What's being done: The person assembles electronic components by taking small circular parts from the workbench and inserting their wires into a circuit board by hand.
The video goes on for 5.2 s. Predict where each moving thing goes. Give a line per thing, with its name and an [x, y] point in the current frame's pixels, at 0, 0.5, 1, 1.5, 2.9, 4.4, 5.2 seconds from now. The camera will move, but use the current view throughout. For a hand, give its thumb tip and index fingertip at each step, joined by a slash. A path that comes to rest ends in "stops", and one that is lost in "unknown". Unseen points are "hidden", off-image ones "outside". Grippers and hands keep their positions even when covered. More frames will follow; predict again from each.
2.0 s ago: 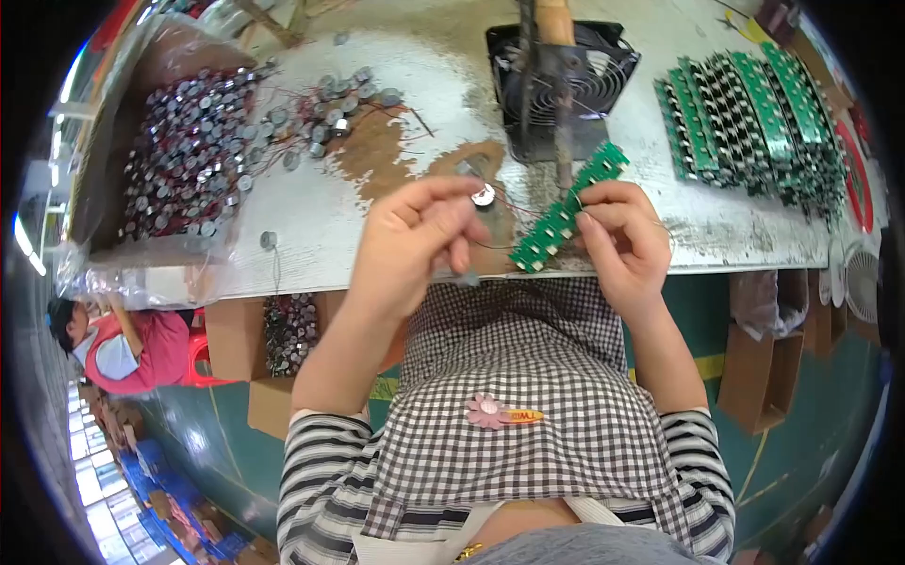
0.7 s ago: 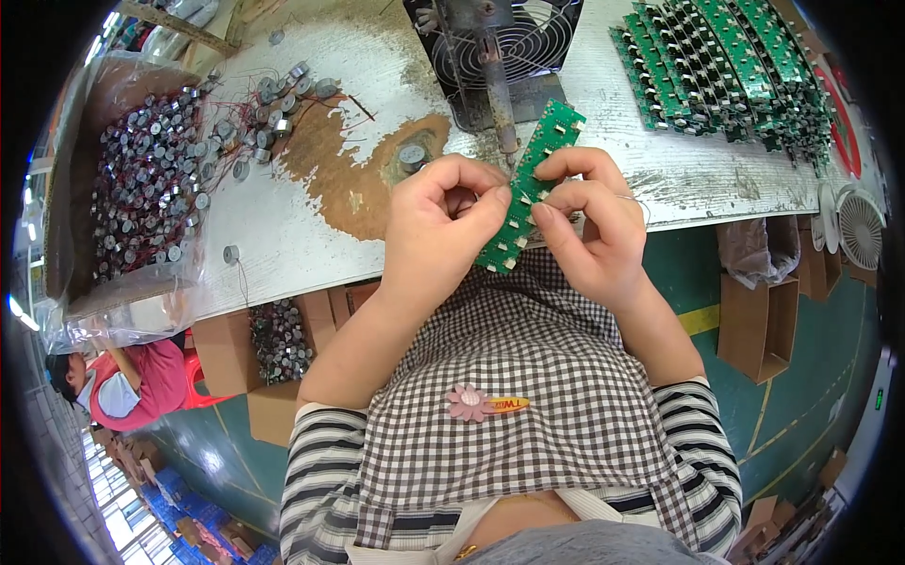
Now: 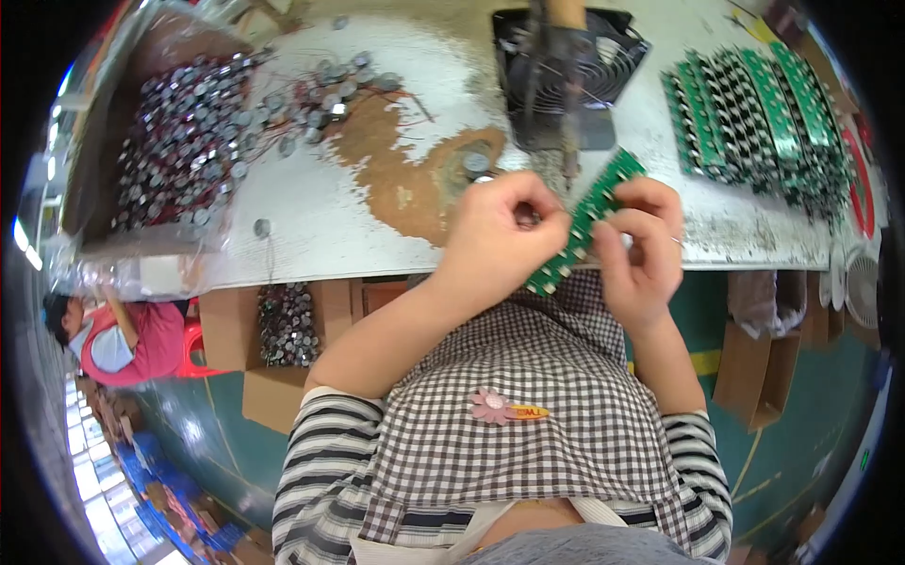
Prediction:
green circuit board strip: [585, 222] [579, 222] [573, 222] [563, 226] [569, 225] [555, 247] [544, 242]
thin solder wire: [595, 220] [592, 224] [588, 228] [585, 232] [577, 218] hidden [577, 206]
round silver part with wires: hidden hidden hidden hidden [514, 209] [496, 229] [496, 229]
round silver part with wires: [387, 82] [387, 82] [387, 82] [387, 82] [387, 82] [388, 79] [453, 269]
left hand: [561, 219]/[553, 218] [408, 104]/[415, 93] [355, 90]/[364, 91] [546, 213]/[539, 210] [559, 208]/[549, 204] [384, 90]/[380, 86] [460, 187]/[466, 187]

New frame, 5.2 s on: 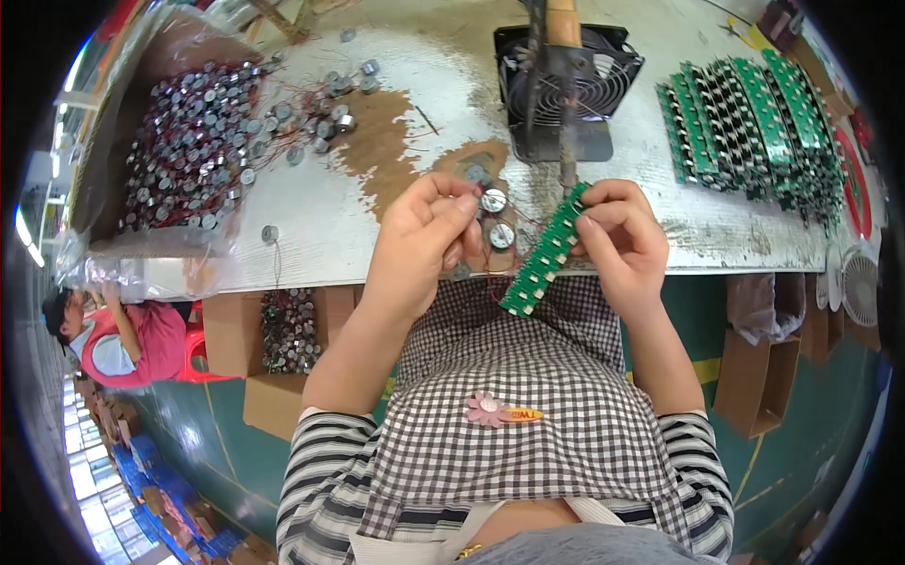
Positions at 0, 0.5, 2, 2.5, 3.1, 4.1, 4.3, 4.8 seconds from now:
green circuit board strip: [547, 250] [552, 254] [552, 249] [553, 249] [551, 261] [564, 263] [563, 262] [553, 259]
thin solder wire: [578, 216] [579, 235] [579, 216] [579, 214] hidden hidden hidden hidden
round silver part with wires: hidden hidden hidden hidden hidden hidden [344, 34] [483, 277]
left hand: [468, 197]/[474, 197] [542, 217]/[537, 224] [553, 203]/[541, 213] [555, 204]/[546, 208] [556, 218]/[542, 223] [344, 57]/[344, 55] [340, 48]/[334, 43] [465, 202]/[472, 196]
right hand: [583, 224]/[587, 219] [587, 240]/[589, 239] [583, 224]/[590, 221] [583, 222]/[592, 220] [582, 231]/[592, 231] [606, 216]/[609, 220] [611, 220]/[617, 226] [587, 226]/[592, 226]

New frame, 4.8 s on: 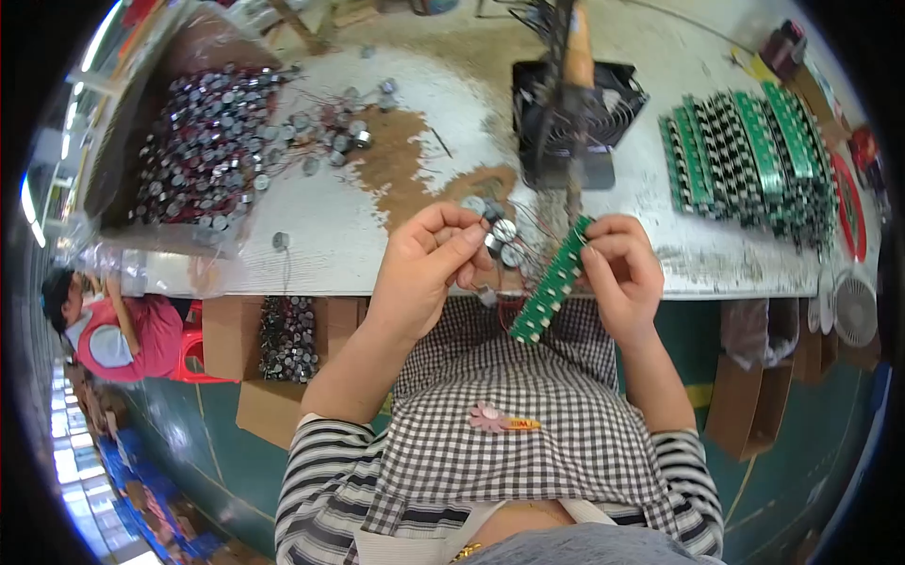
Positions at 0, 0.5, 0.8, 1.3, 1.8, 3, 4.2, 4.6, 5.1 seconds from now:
green circuit board strip: [553, 281] [545, 291] [546, 287] [549, 291] [542, 289] [449, 286] [439, 287] [415, 288] [406, 246]
thin solder wire: hidden [577, 269] [580, 263] [578, 267] [577, 250] [622, 357] hidden hidden hidden
left hand: [475, 225]/[480, 220] [550, 253]/[544, 254] [556, 248]/[549, 247] [559, 251]/[551, 250] [558, 238]/[551, 237] [398, 241]/[410, 234] [397, 240]/[409, 253] [397, 239]/[410, 246] [372, 220]/[389, 220]
right hand: [586, 251]/[591, 251] [578, 276]/[585, 273] [579, 270]/[588, 266] [580, 271]/[587, 268] [579, 257]/[584, 257] [565, 317]/[558, 305] [432, 262]/[437, 261] [413, 289]/[419, 286] [419, 253]/[425, 248]

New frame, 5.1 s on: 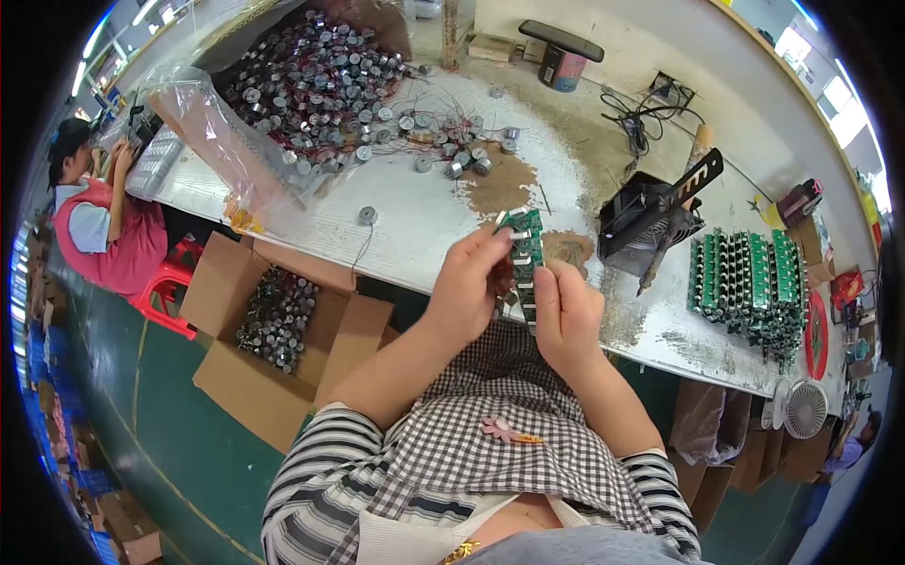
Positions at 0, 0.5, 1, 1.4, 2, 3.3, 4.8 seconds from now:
green circuit board strip: [525, 264] [527, 269] [538, 244] [538, 267] hidden hidden hidden
left hand: [502, 232]/[515, 238] [509, 247]/[529, 252] [523, 244]/[546, 250] [535, 290]/[555, 300] [289, 367]/[288, 355] [612, 343]/[608, 352] [499, 137]/[497, 108]
right hand: [538, 274]/[540, 271] [536, 272]/[545, 271] [563, 270]/[564, 274] [573, 276]/[569, 284] [566, 339]/[579, 330] [617, 366]/[624, 362] [639, 346]/[638, 347]

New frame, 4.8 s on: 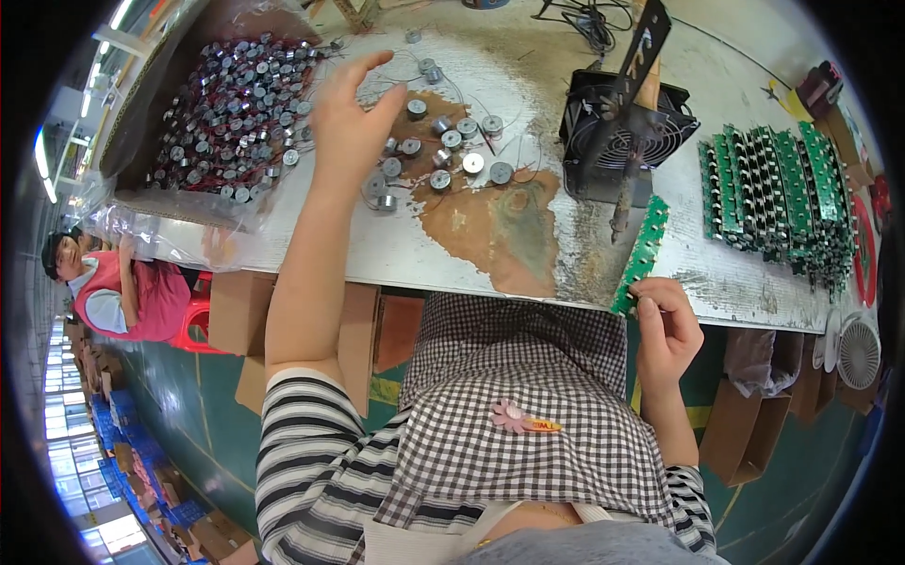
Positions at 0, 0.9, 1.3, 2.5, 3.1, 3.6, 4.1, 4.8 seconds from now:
green circuit board strip: [641, 256] [643, 233] [669, 229] [660, 209] [661, 213] [654, 224] [657, 214] [659, 228]
left hand: [399, 88]/[385, 57] [356, 64]/[354, 68] [564, 275]/[561, 274] [595, 240]/[588, 236] [596, 249]/[590, 246] [595, 254]/[588, 252] [595, 246]/[589, 246] [593, 255]/[587, 252]
right hand: [642, 300]/[641, 301] [646, 256]/[643, 254] [650, 273]/[650, 277] [629, 267]/[642, 276] unknown

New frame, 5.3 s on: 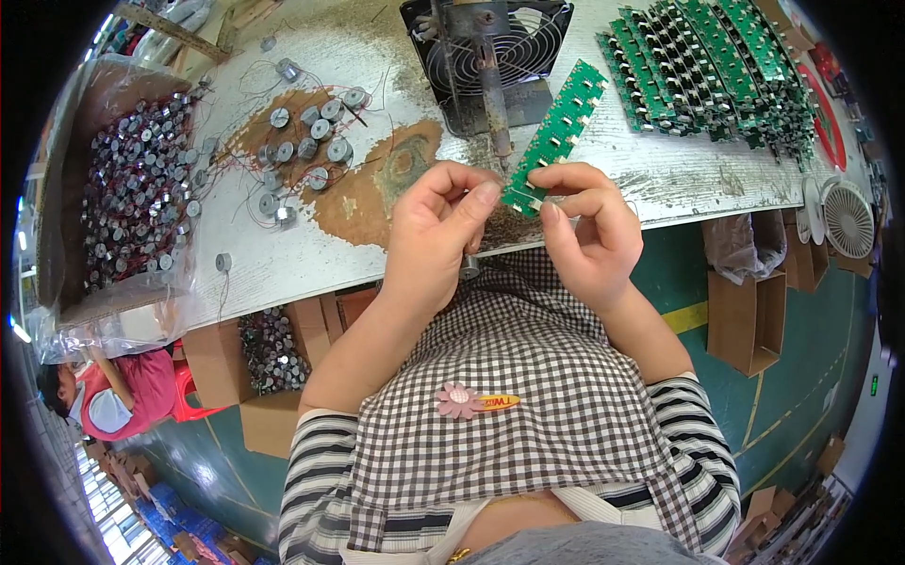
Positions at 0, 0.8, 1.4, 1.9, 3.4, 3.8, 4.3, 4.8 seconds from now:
green circuit board strip: [556, 137] [556, 135] [560, 165] [550, 161] [551, 142] [552, 131] [552, 152] [546, 151]
thin solder wire: [542, 202] [529, 200] hidden hidden [537, 196] [535, 181] [536, 199] [530, 196]
round silver part with wires: [470, 267] [443, 201] [422, 148] stops
left hand: [492, 184]/[491, 186] [487, 181]/[480, 189] [333, 143]/[289, 114] [297, 151]/[301, 144] [493, 195]/[488, 193] [497, 183]/[490, 175] [497, 192]/[489, 191] [497, 192]/[487, 192]
right hand: [541, 205]/[557, 207] [533, 207]/[550, 208] [570, 187]/[572, 190] [555, 191]/[560, 195] [542, 197]/[555, 198] [540, 186]/[553, 187] [539, 204]/[551, 206] [532, 203]/[546, 202]

